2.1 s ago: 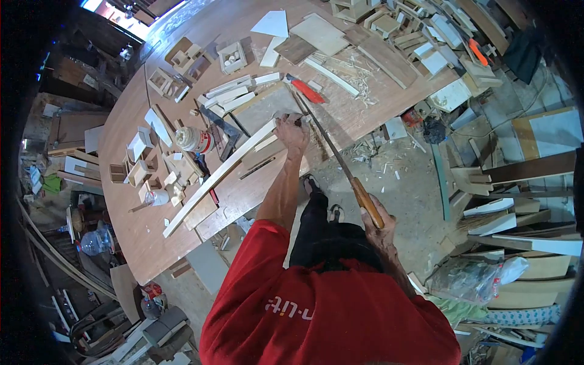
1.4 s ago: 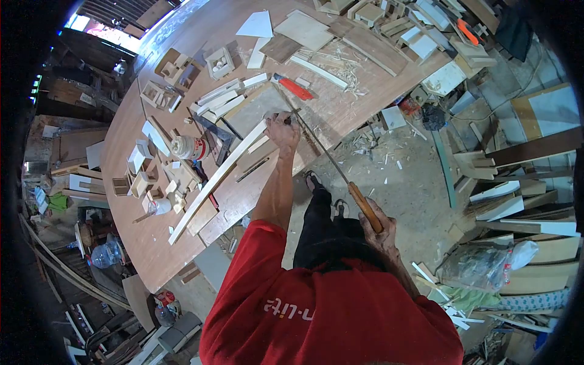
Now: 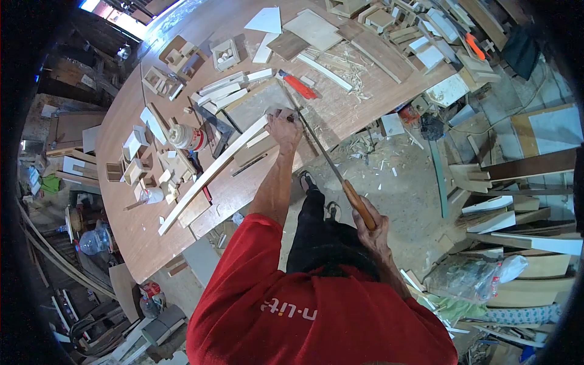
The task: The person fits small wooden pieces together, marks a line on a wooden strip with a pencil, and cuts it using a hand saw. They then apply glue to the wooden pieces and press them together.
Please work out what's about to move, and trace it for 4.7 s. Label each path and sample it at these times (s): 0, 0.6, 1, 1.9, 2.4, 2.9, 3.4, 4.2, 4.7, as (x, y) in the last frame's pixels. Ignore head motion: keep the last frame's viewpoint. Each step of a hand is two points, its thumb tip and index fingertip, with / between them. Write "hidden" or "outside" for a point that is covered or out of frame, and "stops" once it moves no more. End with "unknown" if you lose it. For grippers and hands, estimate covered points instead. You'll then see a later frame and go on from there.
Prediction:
hand saw with wooden handle: (336, 172) (338, 178) (335, 174) (329, 167) (337, 181) (331, 173) (331, 171) (324, 160) (326, 162)
right hand: (356, 211)/(359, 197) (356, 216)/(361, 201) (355, 212)/(357, 197) (345, 209)/(349, 192) (353, 223)/(358, 208) (349, 212)/(353, 197) (349, 212)/(353, 196) (341, 205)/(347, 187) (344, 205)/(349, 187)

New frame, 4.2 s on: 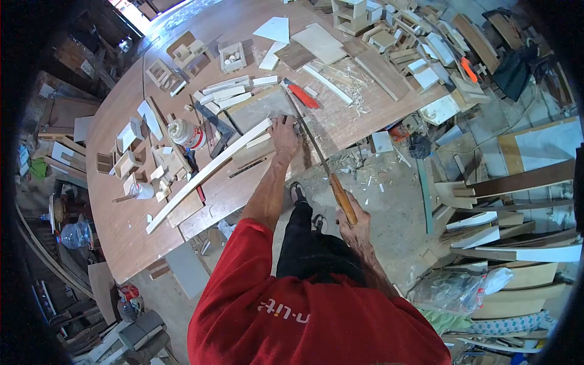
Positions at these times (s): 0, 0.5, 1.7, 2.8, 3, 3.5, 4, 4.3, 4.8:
hand saw with wooden handle: (326, 166) (328, 168) (336, 181) (338, 189) (331, 173) (337, 188) stops
right hand: (340, 210)/(346, 193) (343, 210)/(348, 193) (351, 221)/(356, 204) (351, 229)/(356, 214) (348, 216)/(352, 200) (351, 231)/(357, 214) (351, 227)/(356, 211) stops

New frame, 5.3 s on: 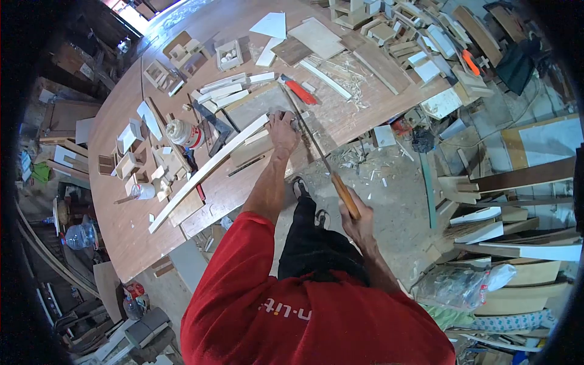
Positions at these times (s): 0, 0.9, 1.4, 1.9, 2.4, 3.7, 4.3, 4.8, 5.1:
hand saw with wooden handle: (326, 164) (327, 164) (331, 172) (336, 182) (340, 188) (332, 79) stops
tiny wooden piece: hidden hidden hidden hidden (297, 120) (283, 91) (287, 83) (264, 111) (265, 118)
left hand: (298, 133)/(293, 119) (296, 131)/(292, 117) (296, 132)/(293, 117) (294, 130)/(292, 117) (296, 131)/(294, 116) (284, 92)/(286, 88) (283, 86)/(285, 85) (263, 114)/(263, 113) (265, 123)/(261, 121)
right hand: (343, 206)/(348, 190) (344, 207)/(348, 191) (346, 212)/(351, 196) (351, 219)/(355, 203) (356, 228)/(361, 212) (339, 117)/(341, 96) (293, 81)/(290, 78) (276, 98)/(278, 100) (288, 97)/(288, 87)

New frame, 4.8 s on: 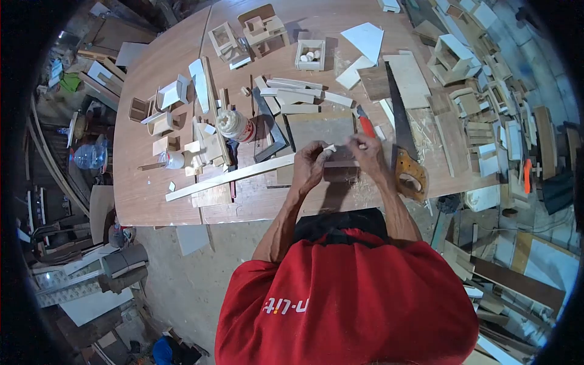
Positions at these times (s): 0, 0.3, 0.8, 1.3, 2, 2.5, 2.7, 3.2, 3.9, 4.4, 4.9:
red utility knife: (366, 125) (365, 123) (372, 122) (356, 155) (367, 173) (356, 176) (353, 174) (353, 173) (371, 171) (372, 158) (378, 156)
tiny wooden piece: (330, 149) (328, 155) hidden hidden hidden hidden hidden hidden (355, 157) stops
short wooden strip: (339, 164) (339, 164) (339, 164) (340, 164) (343, 141) stops
left hand: (329, 152)/(328, 150) (326, 159)/(323, 156) (342, 145)/(341, 139) (342, 142)/(343, 135) (347, 164)/(349, 158) (346, 166)/(349, 157) (348, 163)/(349, 158) (347, 162)/(348, 159) (350, 161)/(350, 156) (353, 162)/(356, 161) (360, 163)/(361, 158)
right hand: (348, 141)/(348, 140) (359, 141)/(362, 131) (366, 131)/(377, 123) (356, 167)/(363, 158) (369, 176)/(372, 173) (355, 186)/(359, 182) (357, 180)/(361, 181) (352, 183)/(357, 182) (369, 175)/(370, 177) (361, 160)/(361, 155) (366, 158)/(364, 158)

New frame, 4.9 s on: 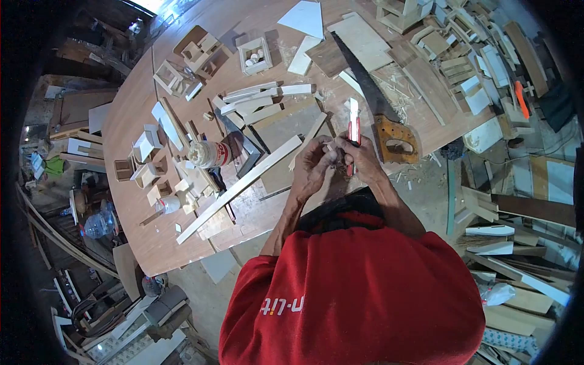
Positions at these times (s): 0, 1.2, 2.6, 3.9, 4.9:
tiny wooden piece: (329, 146) (316, 150) (288, 155) (172, 235) (160, 228)
left hand: (332, 150)/(333, 143) (320, 150)/(322, 144) (290, 164)/(283, 155) (172, 234)/(169, 231) (162, 232)/(160, 225)
right hand: (339, 140)/(338, 140) (348, 140)/(356, 128) (296, 150)/(290, 156) (155, 200)/(160, 195) (158, 195)/(158, 195)

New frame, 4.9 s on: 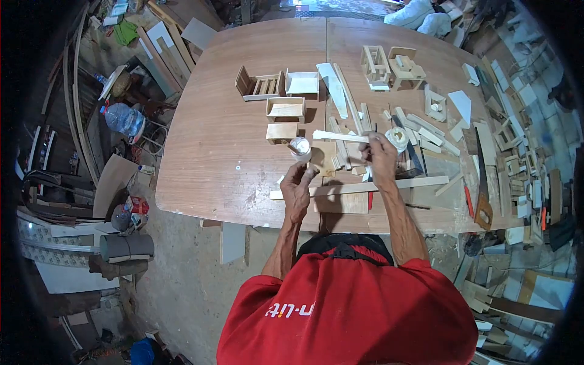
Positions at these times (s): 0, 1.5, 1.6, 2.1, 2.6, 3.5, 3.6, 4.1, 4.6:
tiny wooden piece: (308, 165) (343, 161) (358, 155) (392, 155) hidden hidden hidden (392, 142) (394, 141)
flat wooden glue spreader stick: (343, 137) (386, 158) (410, 153) (413, 134) (403, 132) (408, 128) (413, 126) (432, 139) (428, 146)
left hand: (310, 170)/(309, 162) (343, 165)/(339, 159) (358, 161)/(354, 153) (394, 167)/(393, 158) (395, 169)/(400, 160) (392, 168)/(392, 162) (392, 169)/(391, 162) (395, 149)/(395, 143) (394, 147)/(394, 139)
right hand: (371, 136)/(363, 136) (410, 176)/(406, 168) (425, 167)/(422, 159) (423, 134)/(422, 130) (407, 129)/(407, 129) (415, 126)/(415, 127) (425, 120)/(425, 120) (460, 143)/(454, 148) (456, 149)/(452, 151)

